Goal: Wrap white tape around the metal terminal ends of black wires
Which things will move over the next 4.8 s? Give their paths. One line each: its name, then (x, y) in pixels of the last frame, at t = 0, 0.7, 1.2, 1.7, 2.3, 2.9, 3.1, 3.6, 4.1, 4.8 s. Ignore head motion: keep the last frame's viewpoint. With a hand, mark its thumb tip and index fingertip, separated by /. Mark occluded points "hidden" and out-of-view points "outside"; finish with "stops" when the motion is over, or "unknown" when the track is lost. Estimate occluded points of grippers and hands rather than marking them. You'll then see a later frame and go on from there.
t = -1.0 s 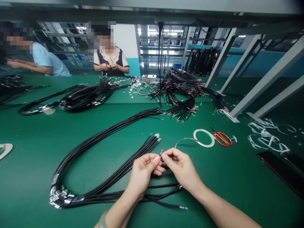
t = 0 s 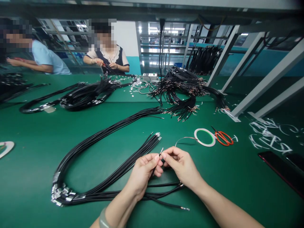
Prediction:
white tape strip trailing from its roll: (178, 142) (178, 142) (178, 142) (178, 143) (176, 142) (180, 136) (180, 137) (178, 135) (177, 142) (177, 145)
left hand: (162, 156)/(163, 161) (163, 155)/(162, 159) (166, 158)/(161, 158) (163, 156)/(163, 160) (161, 157)/(162, 163) (164, 160)/(164, 161) (163, 160)/(164, 161) (163, 158)/(163, 163) (161, 157)/(155, 153) (161, 156)/(160, 156)
right hand: (164, 155)/(162, 158) (164, 154)/(163, 158) (164, 154)/(164, 157) (164, 155)/(162, 158) (163, 154)/(162, 156) (174, 143)/(171, 141) (170, 146)/(169, 142) (167, 153)/(169, 139) (166, 157)/(161, 150) (164, 156)/(159, 156)

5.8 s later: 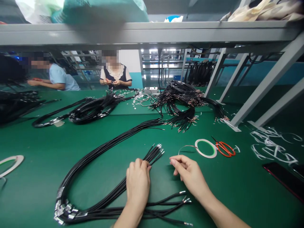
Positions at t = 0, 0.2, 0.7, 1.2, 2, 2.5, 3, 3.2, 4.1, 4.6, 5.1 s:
black wire with metal terminal: (153, 162) (155, 160) (167, 165) (166, 166) (164, 165) (166, 167) (169, 168) (169, 167) (164, 166) (164, 166) (162, 163)
left hand: (149, 166)/(150, 166) (153, 166)/(155, 165) (164, 167)/(168, 167) (165, 170)/(169, 169) (163, 171)/(167, 162) (165, 173)/(165, 168) (166, 176)/(170, 169) (165, 176)/(170, 167) (166, 169)/(166, 165) (164, 166)/(164, 166) (164, 166)/(163, 164)
right hand: (173, 160)/(170, 160) (175, 156)/(173, 159) (171, 158)/(173, 154) (170, 161)/(173, 155) (175, 162)/(173, 166) (170, 167)/(171, 175) (170, 167)/(172, 175) (170, 167)/(172, 175) (168, 165)/(166, 171) (167, 167)/(165, 172) (167, 165)/(164, 162)

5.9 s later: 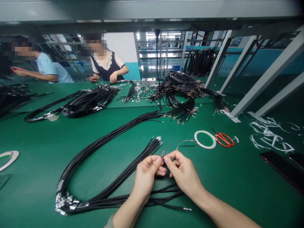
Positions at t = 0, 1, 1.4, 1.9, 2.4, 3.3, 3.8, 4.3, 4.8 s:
black wire with metal terminal: (161, 158) (160, 159) (163, 158) (162, 158) (162, 160) (158, 174) (170, 182) (170, 188) hidden
white tape strip trailing from its roll: (179, 145) (178, 146) (179, 145) (180, 145) (179, 146) (180, 144) (177, 146) (174, 148) (176, 151)
left hand: (164, 158)/(163, 160) (161, 158)/(163, 168) (166, 160)/(163, 160) (165, 160)/(164, 162) (164, 160)/(165, 166) (167, 165)/(166, 169) (181, 188)/(184, 183) (152, 155)/(155, 156) (153, 153)/(156, 150)
right hand: (166, 159)/(166, 163) (165, 159)/(163, 162) (166, 157)/(166, 162) (166, 158)/(165, 162) (165, 158)/(164, 161) (165, 157)/(168, 150) (179, 143)/(176, 143) (171, 150)/(170, 146) (165, 160)/(163, 148)

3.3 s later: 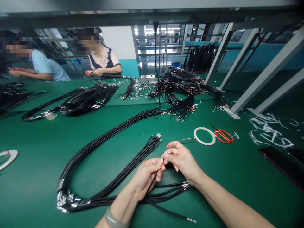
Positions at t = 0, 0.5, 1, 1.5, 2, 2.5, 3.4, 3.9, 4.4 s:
black wire with metal terminal: (157, 171) (170, 179) (169, 185) hidden hidden hidden hidden hidden hidden
black wire with metal terminal: hidden hidden (156, 150) (152, 146) (154, 154) (153, 155) (155, 156) (155, 156) (158, 160)
white tape strip trailing from its roll: (180, 141) (176, 143) (173, 145) (175, 148) (178, 146) (178, 148) (172, 144) (177, 141) (174, 139)
left hand: (166, 162)/(166, 166) (181, 184)/(184, 179) (152, 153)/(154, 153) (153, 150)/(156, 148) (165, 151)/(164, 150) (166, 154)/(165, 159) (168, 157)/(168, 159) (166, 157)/(167, 157) (168, 158)/(168, 155)
right hand: (164, 154)/(168, 147) (178, 140)/(175, 140) (171, 147)/(170, 143) (164, 157)/(163, 145) (166, 156)/(162, 147) (166, 160)/(160, 151) (174, 152)/(173, 136) (168, 157)/(162, 148) (169, 151)/(166, 154)

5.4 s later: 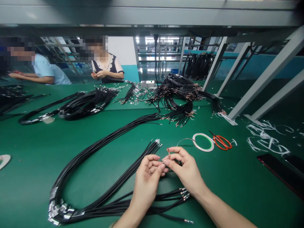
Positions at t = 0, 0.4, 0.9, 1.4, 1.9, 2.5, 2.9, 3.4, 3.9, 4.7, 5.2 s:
left hand: (164, 163)/(159, 160) (162, 164)/(157, 157) (162, 167)/(160, 159) (163, 169)/(168, 163) (163, 168)/(168, 160) (164, 166)/(166, 160) (164, 164)/(164, 158) (165, 164)/(164, 160) (164, 165)/(164, 161) (162, 161)/(159, 161) (168, 166)/(166, 165)
right hand: (166, 159)/(169, 151) (171, 159)/(169, 166) (169, 160)/(169, 168) (169, 160)/(168, 166) (169, 160)/(168, 166) (168, 161)/(166, 163) (167, 162)/(164, 161) (168, 161)/(167, 168) (167, 161)/(167, 167) (169, 159)/(168, 165) (167, 159)/(168, 152)

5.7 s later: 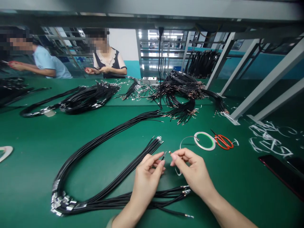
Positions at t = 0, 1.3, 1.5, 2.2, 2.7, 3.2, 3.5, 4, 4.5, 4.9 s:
white tape strip trailing from its roll: (181, 143) (182, 146) (181, 145) (180, 146) (180, 148) (181, 145) (182, 147) (174, 144) (180, 147) (179, 146)
left hand: (165, 162)/(164, 153) (163, 166)/(167, 157) (164, 164)/(166, 158) (165, 157)/(166, 158) (163, 156)/(164, 158) (162, 157)/(162, 155) (163, 158)/(160, 155) (166, 160)/(163, 157) (165, 160)/(163, 156) (164, 160)/(163, 157)
right hand: (174, 155)/(172, 158) (169, 160)/(172, 168) (169, 159)/(170, 167) (168, 159)/(168, 167) (166, 158)/(164, 160) (168, 158)/(166, 164) (169, 158)/(166, 153) (169, 159)/(163, 153) (168, 159)/(165, 162) (168, 158)/(165, 164)

